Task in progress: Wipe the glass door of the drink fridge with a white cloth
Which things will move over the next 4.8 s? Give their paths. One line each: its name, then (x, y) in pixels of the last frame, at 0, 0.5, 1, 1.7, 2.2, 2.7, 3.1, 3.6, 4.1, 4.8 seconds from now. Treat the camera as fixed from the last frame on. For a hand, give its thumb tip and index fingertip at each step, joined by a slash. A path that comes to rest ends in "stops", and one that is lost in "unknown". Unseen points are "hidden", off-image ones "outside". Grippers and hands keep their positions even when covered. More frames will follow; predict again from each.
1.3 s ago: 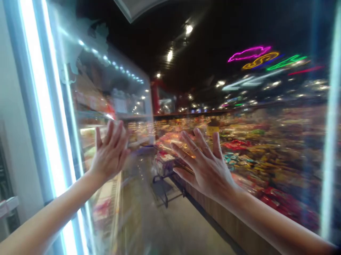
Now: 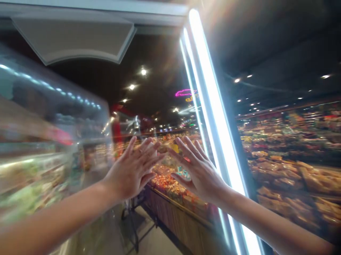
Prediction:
white cloth: hidden (139, 117) (91, 143) (12, 184) outside (89, 158) (108, 160) (135, 162) (150, 159) (81, 176)
left hand: (150, 164)/(164, 145) (154, 136)/(156, 114) (113, 199)/(123, 176) (16, 199)/(9, 173) (16, 187)/(9, 162) (98, 176)/(97, 153) (136, 169)/(140, 147) (125, 186)/(110, 157) (70, 186)/(59, 162) (74, 188)/(59, 164)
right hand: (175, 169)/(171, 147) (186, 170)/(197, 139) (135, 177)/(133, 148) (59, 195)/(44, 164) (78, 188)/(61, 163) (127, 170)/(117, 148) (163, 159)/(160, 136) (122, 202)/(125, 159) (153, 151)/(149, 127) (102, 188)/(75, 180)

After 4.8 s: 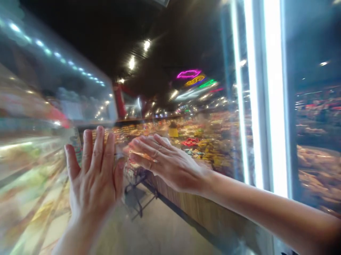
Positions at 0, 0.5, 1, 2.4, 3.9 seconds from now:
white cloth: (131, 149) (175, 142) (174, 134) (170, 137) (170, 144)
left hand: (120, 163)/(113, 134) (119, 162)/(111, 133) (119, 163)/(111, 133) (118, 163)/(113, 134) (151, 165)/(163, 138)
right hand: (154, 162)/(129, 153) (169, 147)/(167, 144) (181, 147)/(171, 152) (177, 172)/(163, 141) (178, 189)/(173, 143)

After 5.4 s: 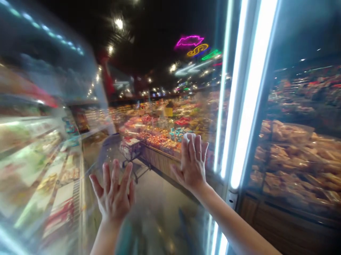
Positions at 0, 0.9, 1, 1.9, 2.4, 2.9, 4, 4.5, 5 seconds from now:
white cloth: (190, 140) (127, 177) (127, 158) (113, 165) (188, 134) (207, 123) (82, 162) (9, 126) (62, 111)
left hand: (131, 179)/(130, 165) (104, 192)/(94, 179) (97, 194)/(86, 181) (89, 198)/(77, 186) (153, 174)/(158, 160) (183, 164)/(196, 148) (73, 192)/(57, 178) (7, 168)/outside (52, 136)/(25, 105)
right hand: (168, 169)/(181, 148) (132, 202)/(121, 178) (127, 198)/(118, 173) (117, 198)/(106, 172) (181, 166)/(184, 141) (197, 156)/(206, 130) (98, 198)/(77, 169) (39, 173)/outside (94, 147)/(52, 104)

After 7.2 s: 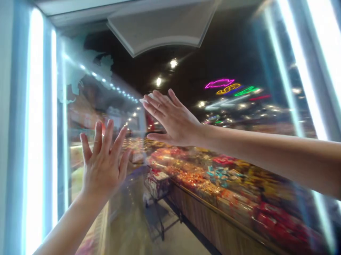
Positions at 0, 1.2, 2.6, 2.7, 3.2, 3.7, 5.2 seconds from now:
white cloth: (145, 101) (121, 179) (265, 126) (274, 109) (195, 200) (134, 149) (268, 182)
left hand: (127, 152)/(128, 128) (109, 172)/(102, 149) (231, 175)/(246, 147) (228, 176)/(242, 148) (169, 196)/(176, 171) (107, 209)/(106, 185) unknown
right hand: (146, 147)/(140, 111) (139, 205)/(118, 169) (269, 167)/(269, 132) (265, 167)/(265, 129) (218, 227)/(192, 182) (137, 211)/(128, 171) (292, 210)/(270, 169)

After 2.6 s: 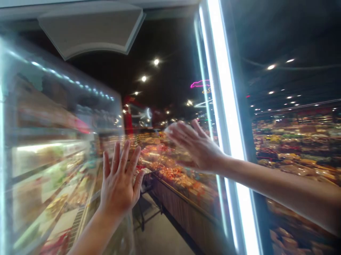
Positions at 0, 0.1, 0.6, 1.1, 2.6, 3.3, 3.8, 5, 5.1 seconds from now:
white cloth: (170, 130) (175, 117) (109, 191) (68, 149) (171, 175) (121, 167) (60, 105) outside (7, 137)
left hand: (139, 170)/(140, 148) (137, 170)/(138, 149) (91, 189)/(88, 168) (37, 202)/(28, 182) unknown
right hand: (172, 163)/(167, 135) (169, 163)/(166, 132) (123, 211)/(108, 177) (62, 202)/(57, 169) (182, 195)/(171, 165) (134, 188)/(121, 154) (63, 160)/(59, 126) outside/(10, 155) (5, 172)/(11, 154)

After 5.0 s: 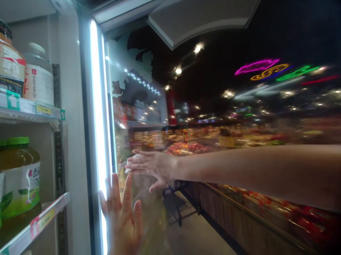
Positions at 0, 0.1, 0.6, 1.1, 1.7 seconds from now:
white cloth: (129, 166) (133, 119) (211, 169) (329, 177) (306, 171)
left hand: (133, 199)/(129, 178) (136, 201)/(131, 180) (185, 216)/(185, 194) (253, 216)/(268, 193) (270, 220)/(289, 197)
right hand: (131, 139)/(133, 135) (137, 149)/(133, 134) (225, 202)/(220, 172) (314, 216)/(326, 178) (318, 218)/(304, 171)

